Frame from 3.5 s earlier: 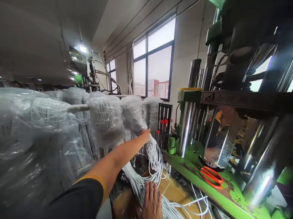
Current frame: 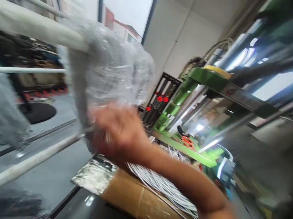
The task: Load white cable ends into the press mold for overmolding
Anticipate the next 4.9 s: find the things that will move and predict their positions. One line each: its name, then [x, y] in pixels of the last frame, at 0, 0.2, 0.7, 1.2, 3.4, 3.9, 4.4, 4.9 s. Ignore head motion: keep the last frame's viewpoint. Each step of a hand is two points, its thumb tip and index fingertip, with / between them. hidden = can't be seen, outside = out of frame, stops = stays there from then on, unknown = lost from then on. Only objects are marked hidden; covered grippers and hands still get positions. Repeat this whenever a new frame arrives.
metal jig bar with brass slots: hidden [196, 173] [205, 178] [196, 169] [181, 162] [182, 169] [183, 177] [185, 187]
right hand: [103, 132]/[92, 119] outside [210, 204]/[204, 195] [202, 178]/[194, 172] unknown

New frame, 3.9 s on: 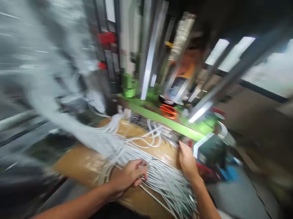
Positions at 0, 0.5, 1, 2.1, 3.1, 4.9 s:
metal jig bar with brass slots: [168, 149] [165, 157] [160, 167] [160, 169] [160, 170] [170, 173]
white cable with green connector: hidden hidden [151, 188] [153, 188] [146, 180] [154, 194]
left hand: [152, 172]/[149, 177] [150, 172]/[150, 169] [147, 188]/[155, 190] [148, 185]/[158, 187] [152, 174]/[156, 175] [158, 156]/[159, 154]

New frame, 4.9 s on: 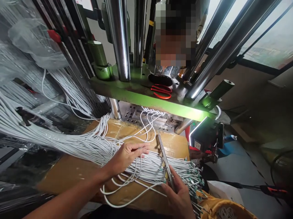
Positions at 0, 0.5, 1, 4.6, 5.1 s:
metal jig bar with brass slots: [165, 161] [165, 162] [165, 161] [166, 151] [166, 151]
white cable with green connector: [152, 186] [152, 186] [152, 185] [159, 183] hidden
white cable with green connector: [140, 157] [145, 160] [150, 159] [157, 173] hidden
left hand: [148, 151]/[150, 147] [153, 161]/[157, 152] [155, 160]/[158, 158] [149, 120]/[148, 120] [148, 119]/[149, 122]

